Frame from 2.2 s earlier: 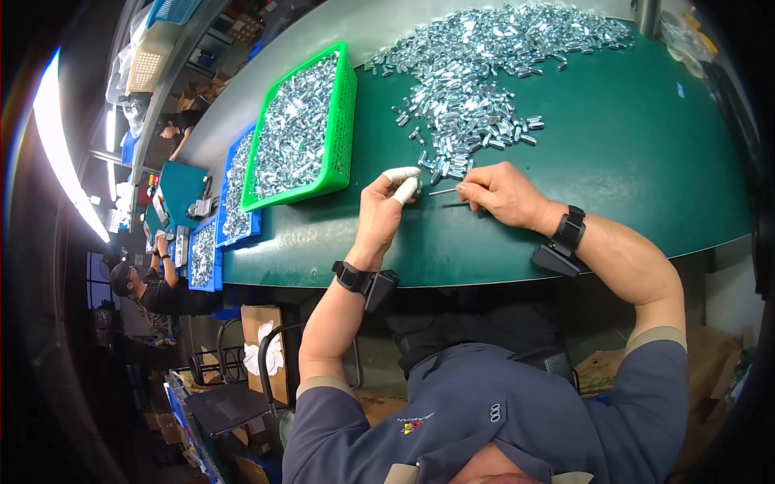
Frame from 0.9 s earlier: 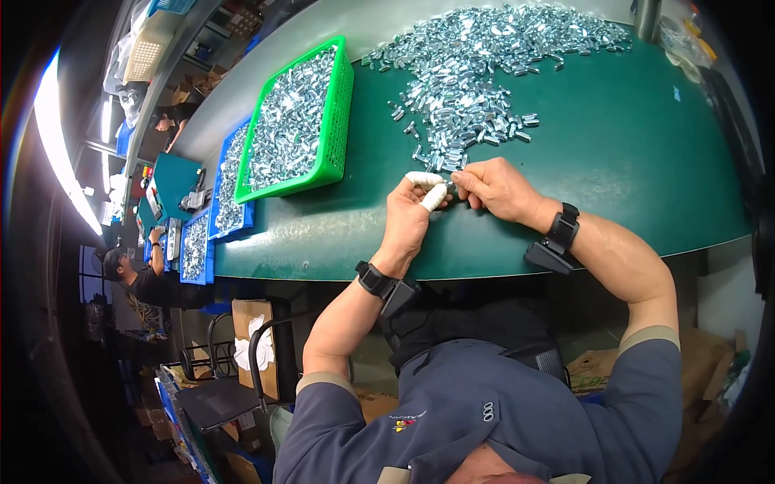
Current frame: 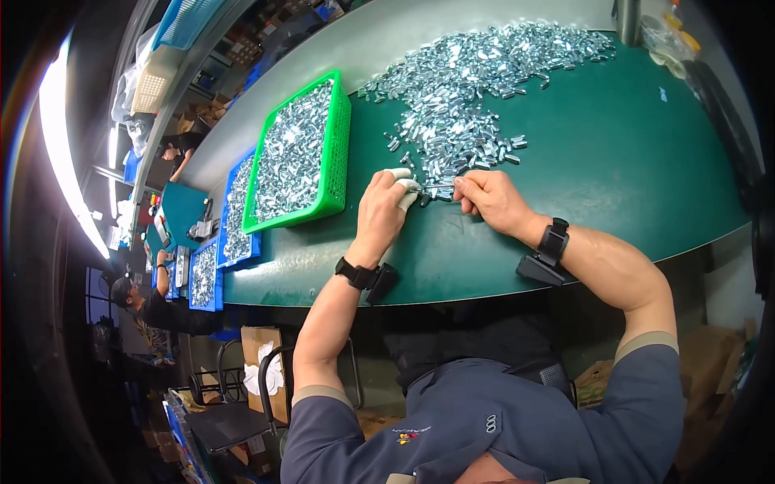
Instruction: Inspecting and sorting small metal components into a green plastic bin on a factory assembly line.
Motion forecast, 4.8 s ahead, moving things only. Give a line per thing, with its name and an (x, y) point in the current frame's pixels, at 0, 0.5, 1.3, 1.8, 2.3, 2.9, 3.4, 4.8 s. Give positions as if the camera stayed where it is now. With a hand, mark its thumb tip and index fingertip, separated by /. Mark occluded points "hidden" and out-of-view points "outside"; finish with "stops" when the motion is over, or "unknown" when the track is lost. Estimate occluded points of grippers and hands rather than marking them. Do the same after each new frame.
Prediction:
thin metal gauge pin: (443, 186) (444, 195) (453, 197) (455, 168) (443, 185) (442, 198) (449, 193) (442, 197)
small silver metal sleeve: (420, 190) (426, 196) (449, 197) hidden hidden hidden hidden hidden
small silver metal sleeve: hidden hidden hidden hidden (408, 192) (430, 199) (444, 193) hidden
left hand: (414, 196)/(417, 182) (419, 204)/(419, 195) (444, 209)/(443, 198) (339, 186)/(337, 175) (400, 195)/(405, 179) (422, 207)/(423, 196) (439, 205)/(439, 194) (425, 206)/(423, 196)
right hand: (456, 180)/(461, 202) (457, 189)/(462, 201) (452, 190)/(463, 214) (466, 161)/(466, 187) (457, 178)/(461, 203) (453, 189)/(459, 207) stops

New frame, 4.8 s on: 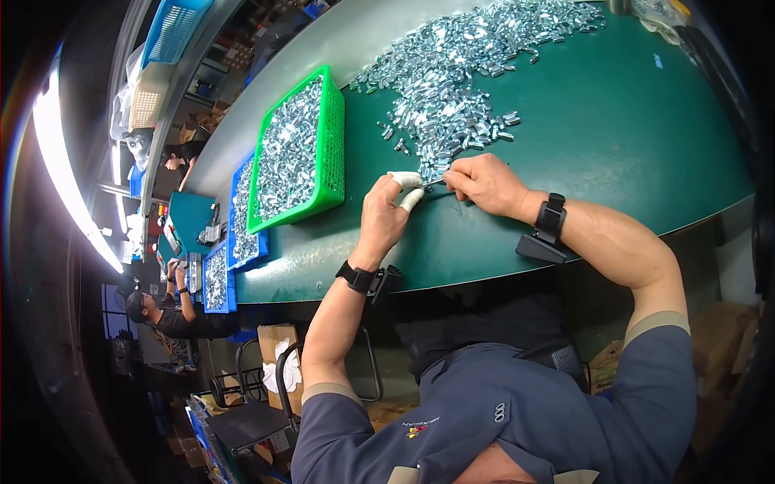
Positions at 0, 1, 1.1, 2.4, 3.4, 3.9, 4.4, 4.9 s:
thin metal gauge pin: (436, 181) (443, 156) (441, 160) (438, 179) (433, 161) (432, 175) (433, 186) (432, 189)
left hand: (421, 193)/(418, 183) (329, 181)/(322, 168) (343, 183)/(337, 168) (425, 190)/(423, 179) (400, 173)/(390, 157) (415, 202)/(412, 191) (406, 208)/(402, 198) (415, 203)/(410, 195)
right hand: (446, 171)/(457, 191) (454, 146)/(460, 174) (452, 149)/(458, 176) (444, 169)/(458, 195) (448, 151)/(455, 179) (443, 164)/(456, 188) (441, 178)/(455, 192) (441, 181)/(455, 196)

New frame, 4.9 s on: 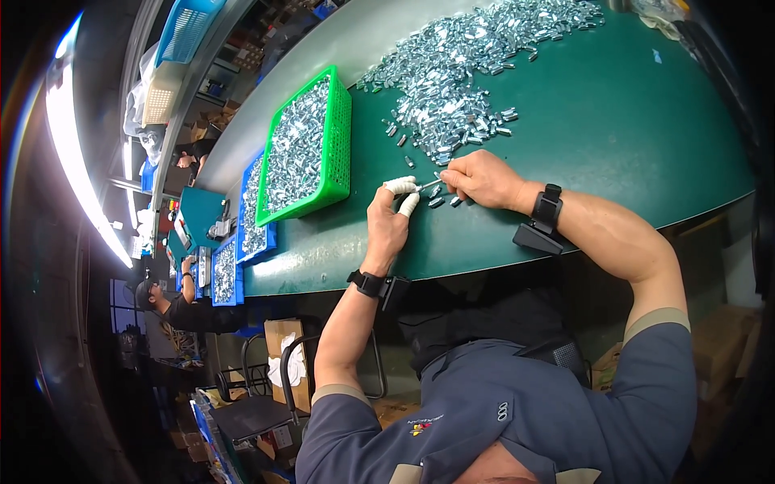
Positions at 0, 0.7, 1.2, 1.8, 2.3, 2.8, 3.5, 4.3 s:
thin metal gauge pin: (434, 183) (446, 179) (443, 148) (435, 170) (439, 168) (440, 173) (434, 154) (445, 165)
small silver metal sleeve: (419, 189) (444, 183) hidden hidden hidden hidden hidden hidden
small silver metal sleeve: (409, 161) (409, 161) (409, 161) (418, 174) (432, 171) (437, 176) hidden hidden
small silver metal sleeve: hidden hidden (402, 140) (402, 140) (402, 140) (402, 140) (400, 143) (441, 167)
left hand: (417, 197)/(413, 189) (443, 192)/(438, 185) (331, 175)/(326, 164) (416, 179)/(415, 169) (430, 179)/(428, 169) (432, 185)/(430, 174) (398, 150)/(393, 143) (433, 175)/(431, 165)
right hand: (441, 175)/(456, 190) (439, 170)/(460, 196) (454, 138)/(460, 166) (449, 161)/(455, 173) (445, 158)/(456, 183) (440, 164)/(456, 190) (450, 149)/(452, 166) (448, 157)/(459, 181)

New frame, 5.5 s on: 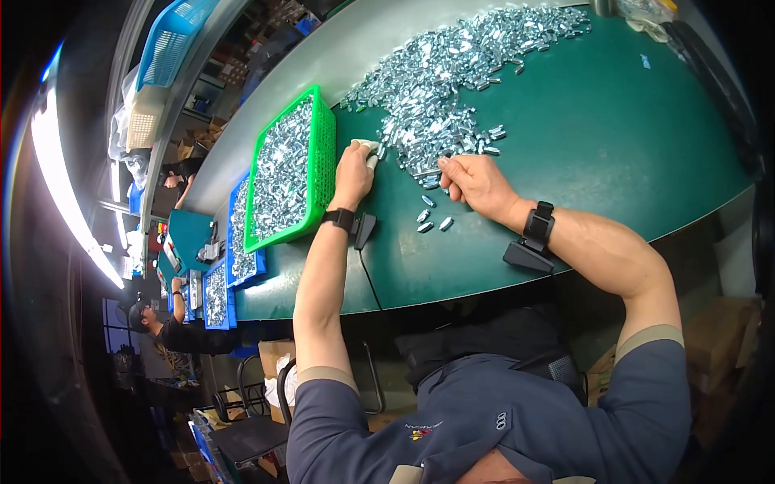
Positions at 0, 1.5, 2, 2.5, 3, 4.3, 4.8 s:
thin metal gauge pin: (430, 172) (432, 193) (429, 169) (423, 177) (428, 185) (424, 176) (425, 177)
small silver metal sleeve: (379, 151) (428, 196) hidden hidden hidden hidden hidden
small silver metal sleeve: hidden hidden hidden (400, 183) (417, 189) hidden hidden
small silver metal sleeve: hidden hidden hidden hidden hidden (399, 173) (412, 202)
left hand: (376, 158)/(376, 143) (419, 198)/(416, 192) (337, 178)/(326, 171) (399, 189)/(394, 183) (419, 197)/(416, 188) (394, 175)/(391, 164) (400, 196)/(395, 189)
right hand: (442, 159)/(449, 188) (429, 181)/(444, 211) (441, 158)/(447, 186) (439, 171)/(444, 188) (434, 176)/(447, 201) (437, 165)/(447, 194) (435, 171)/(445, 194)

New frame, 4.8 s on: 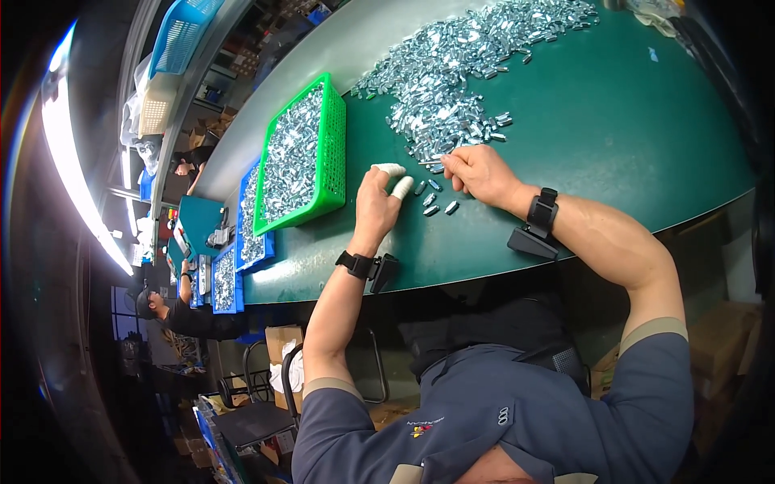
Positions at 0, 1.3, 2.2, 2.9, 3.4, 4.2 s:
thin metal gauge pin: (431, 162) (434, 185) (434, 154) (430, 168) (444, 168) (437, 149)
small silver metal sleeve: hidden hidden hidden (417, 171) (440, 169) hidden
left hand: (407, 182)/(402, 175) (422, 196)/(420, 189) (334, 165)/(330, 152) (415, 177)/(411, 169) (437, 181)/(433, 172) (329, 170)/(321, 165)
right hand: (441, 156)/(451, 180) (436, 174)/(451, 198) (446, 141)/(453, 171) (440, 158)/(451, 181) (440, 157)/(453, 188) (450, 134)/(455, 167)

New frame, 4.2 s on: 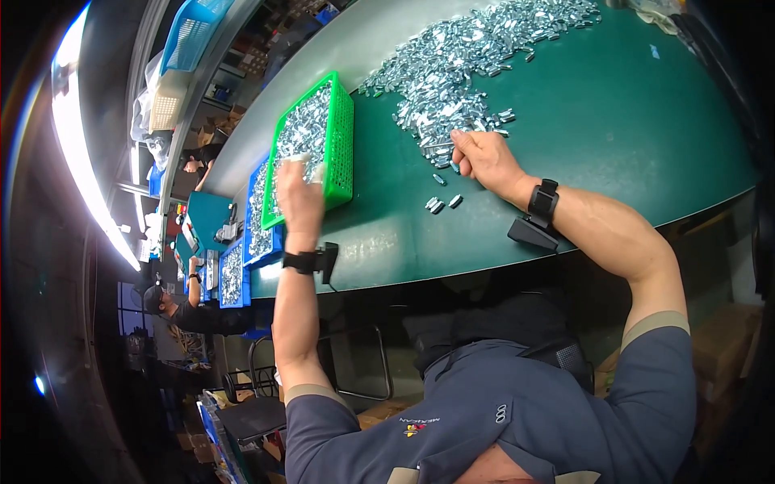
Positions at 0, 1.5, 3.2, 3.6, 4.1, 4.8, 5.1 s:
thin metal gauge pin: (441, 145) (445, 170) (433, 189) (441, 182) (437, 155) (430, 179) (436, 179)
small silver metal sleeve: (431, 203) hidden (422, 196) (438, 184) hidden hidden hidden
small silver metal sleeve: (437, 207) (437, 207) (437, 207) (437, 207) (437, 207) (417, 190) (428, 185)
left hand: (336, 165)/(328, 160) (441, 180)/(441, 171) (421, 202)/(418, 195) (437, 192)/(433, 183) (364, 178)/(359, 172) (417, 199)/(411, 194) (423, 192)/(419, 187)
right hand: (453, 130)/(459, 162) (446, 170)/(458, 183) (438, 175)/(454, 193) (439, 171)/(457, 195) (445, 143)/(455, 171) (439, 165)/(453, 186) (438, 169)/(455, 191)

